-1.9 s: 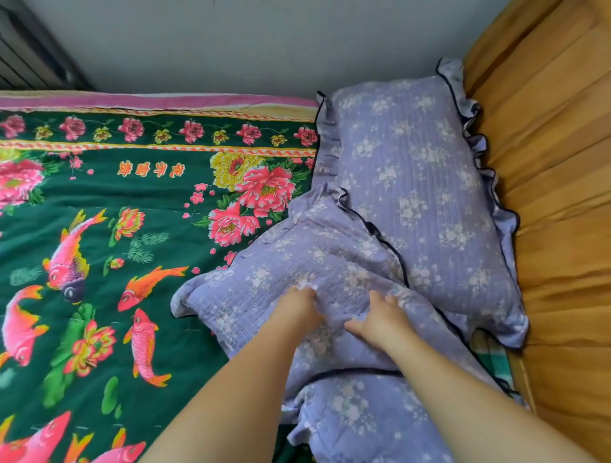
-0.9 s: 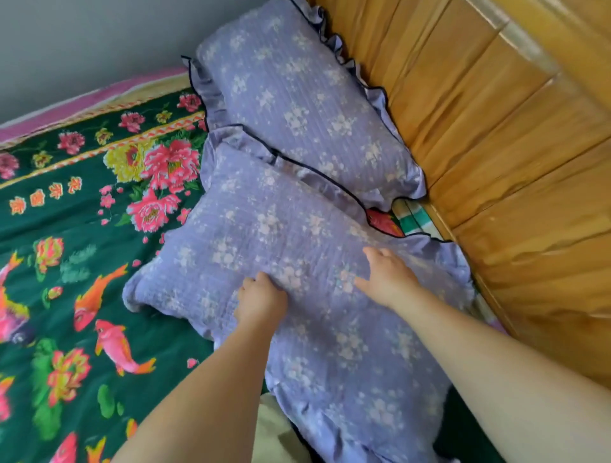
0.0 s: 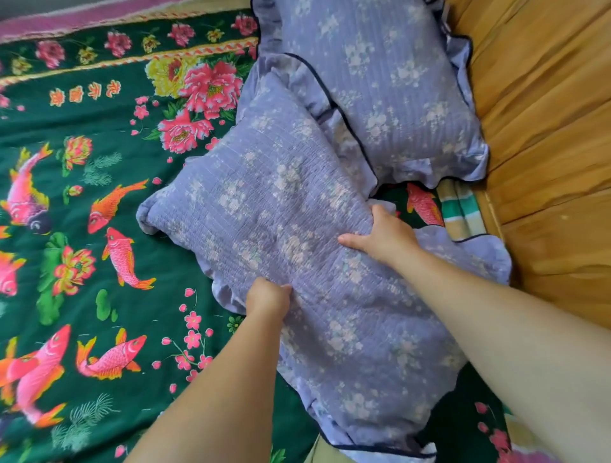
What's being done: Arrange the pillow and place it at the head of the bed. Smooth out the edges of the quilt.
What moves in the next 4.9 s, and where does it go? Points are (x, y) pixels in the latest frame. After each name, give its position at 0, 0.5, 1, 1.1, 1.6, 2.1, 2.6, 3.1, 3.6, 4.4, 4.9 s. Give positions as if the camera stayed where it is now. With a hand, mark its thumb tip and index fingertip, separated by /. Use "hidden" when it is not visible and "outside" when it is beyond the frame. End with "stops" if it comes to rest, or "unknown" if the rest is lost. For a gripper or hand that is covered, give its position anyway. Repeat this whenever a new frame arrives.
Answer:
purple floral ruffled pillow: (320, 269) (317, 279) (329, 298) (330, 297) (412, 346) (448, 343) (415, 346) (424, 326) stops
left hand: (288, 282)/(268, 289) (232, 336)/(226, 329) (237, 362)/(237, 351) (243, 371)/(245, 360) outside outside outside outside outside outside outside
right hand: (337, 236)/(371, 213) (289, 300)/(337, 276) (317, 341)/(359, 326) (332, 356)/(369, 343) outside outside outside outside outside outside outside

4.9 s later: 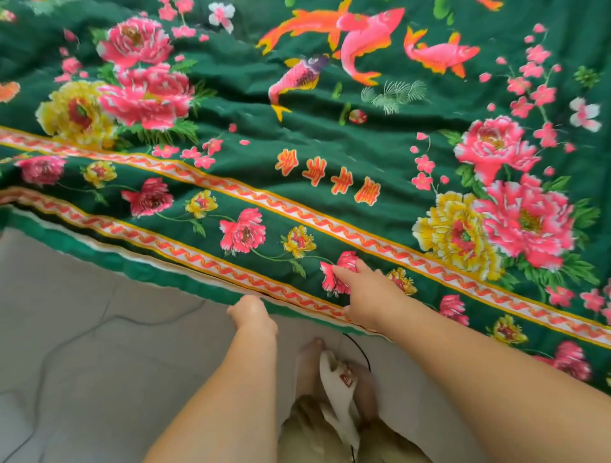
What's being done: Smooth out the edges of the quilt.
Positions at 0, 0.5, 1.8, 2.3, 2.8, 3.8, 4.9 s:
green koi and flower quilt: (258, 95) (272, 84) (236, 22) (237, 36) (275, 13) stops
left hand: (253, 298)/(250, 302) (265, 296)/(248, 309) (220, 329)/(216, 339) unknown
right hand: (352, 301)/(329, 262) (345, 363)/(338, 282) (424, 406)/(411, 390) outside/(406, 425) (231, 399)/(233, 377) outside outside

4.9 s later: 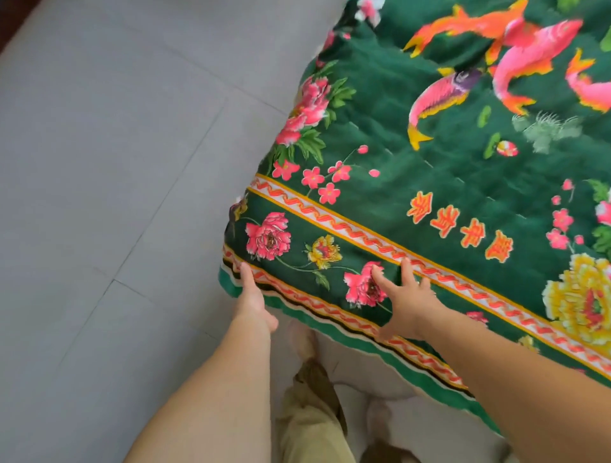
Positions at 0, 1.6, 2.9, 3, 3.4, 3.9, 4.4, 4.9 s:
green koi and flower quilt: (487, 153) outside outside stops
left hand: (243, 260)/(250, 292) (172, 233)/(156, 238) unknown
right hand: (377, 332)/(371, 263) (469, 449)/(456, 435) (327, 360)/(322, 336) (332, 325)/(321, 305) (341, 155)/(334, 168) outside/(364, 16) outside outside

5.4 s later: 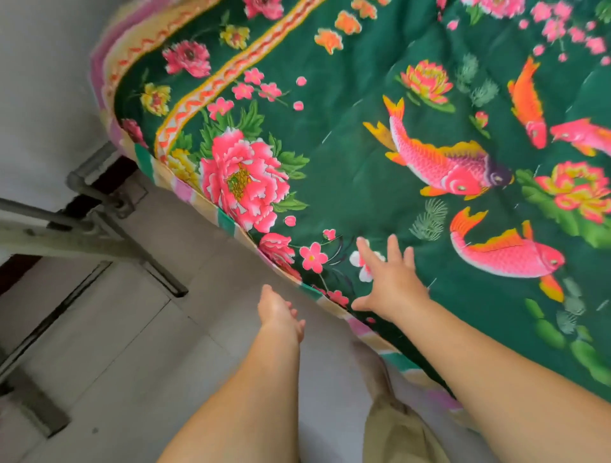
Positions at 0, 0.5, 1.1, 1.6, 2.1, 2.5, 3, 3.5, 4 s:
green koi and flower quilt: (449, 153) (424, 183) outside outside outside outside outside outside outside
left hand: (271, 286)/(284, 296) (278, 253)/(289, 262) (279, 238)/(268, 244) (182, 233)/(178, 243) (223, 224)/(226, 241) (173, 139)/(183, 149) (130, 134)/(139, 119) (80, 51)/(116, 67) outside
right hand: (352, 302)/(358, 236) (353, 302)/(359, 238) (375, 368)/(382, 291) (325, 360)/(313, 330) (252, 309)/(256, 235) (279, 279)/(270, 272) (145, 179)/(159, 96) (135, 112)/(143, 94) (93, 122)/(103, 82)

